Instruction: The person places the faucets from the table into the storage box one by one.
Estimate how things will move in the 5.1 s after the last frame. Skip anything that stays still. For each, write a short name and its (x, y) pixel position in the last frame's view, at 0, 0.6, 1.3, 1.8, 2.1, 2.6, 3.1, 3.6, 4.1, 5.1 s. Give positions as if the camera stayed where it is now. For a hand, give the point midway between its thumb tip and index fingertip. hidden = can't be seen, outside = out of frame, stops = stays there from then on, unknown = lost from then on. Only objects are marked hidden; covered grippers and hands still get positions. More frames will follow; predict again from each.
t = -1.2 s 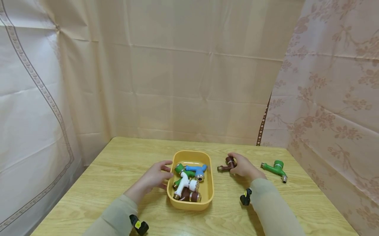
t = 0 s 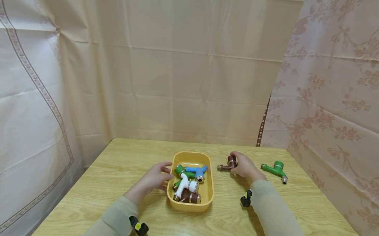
brown faucet: (230, 165) (231, 160) (233, 153) (231, 150) (230, 149) (224, 150) (217, 151) (210, 152) (203, 156) (197, 159)
right hand: (231, 162) (231, 157) (233, 150) (232, 148) (230, 147) (224, 147) (216, 149) (210, 150) (203, 153) (196, 156)

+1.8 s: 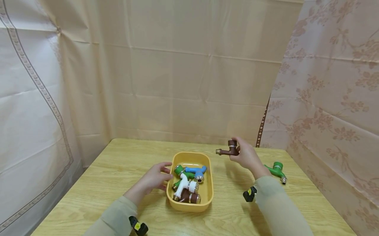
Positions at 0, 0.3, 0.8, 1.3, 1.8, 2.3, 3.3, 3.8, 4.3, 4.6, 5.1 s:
brown faucet: (231, 150) (229, 150) (224, 150) (216, 151) (209, 152) (203, 156) (196, 159) (196, 165) stops
right hand: (231, 148) (229, 147) (223, 148) (216, 149) (210, 150) (203, 153) (196, 156) (199, 154) (201, 152) (205, 149) (215, 145)

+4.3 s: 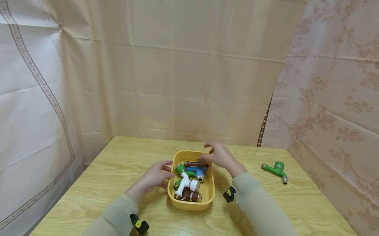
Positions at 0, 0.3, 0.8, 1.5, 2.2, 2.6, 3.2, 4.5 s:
right hand: (202, 151) (206, 148) (216, 144) (236, 143) (252, 149) (256, 154) (262, 161) (273, 168)

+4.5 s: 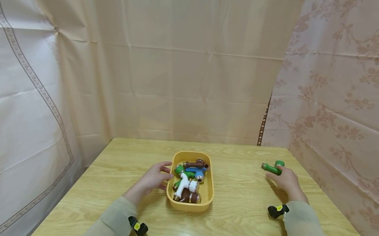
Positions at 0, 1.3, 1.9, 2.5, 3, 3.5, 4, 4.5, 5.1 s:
green faucet: (275, 169) (265, 174) (264, 173) (264, 172) (263, 172) (262, 172) (258, 168) (253, 165) (244, 161)
right hand: (273, 168) (267, 168) (264, 167) (262, 171) (263, 172) (262, 171) (258, 167) (252, 163) (243, 159)

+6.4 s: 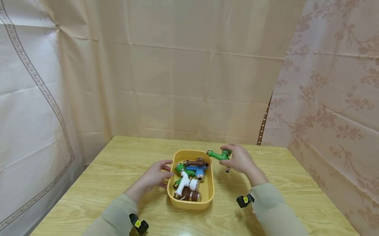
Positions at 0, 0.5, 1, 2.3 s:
green faucet: (222, 157) (213, 158) (205, 161) (199, 165)
right hand: (221, 155) (211, 157) (203, 160) (198, 164)

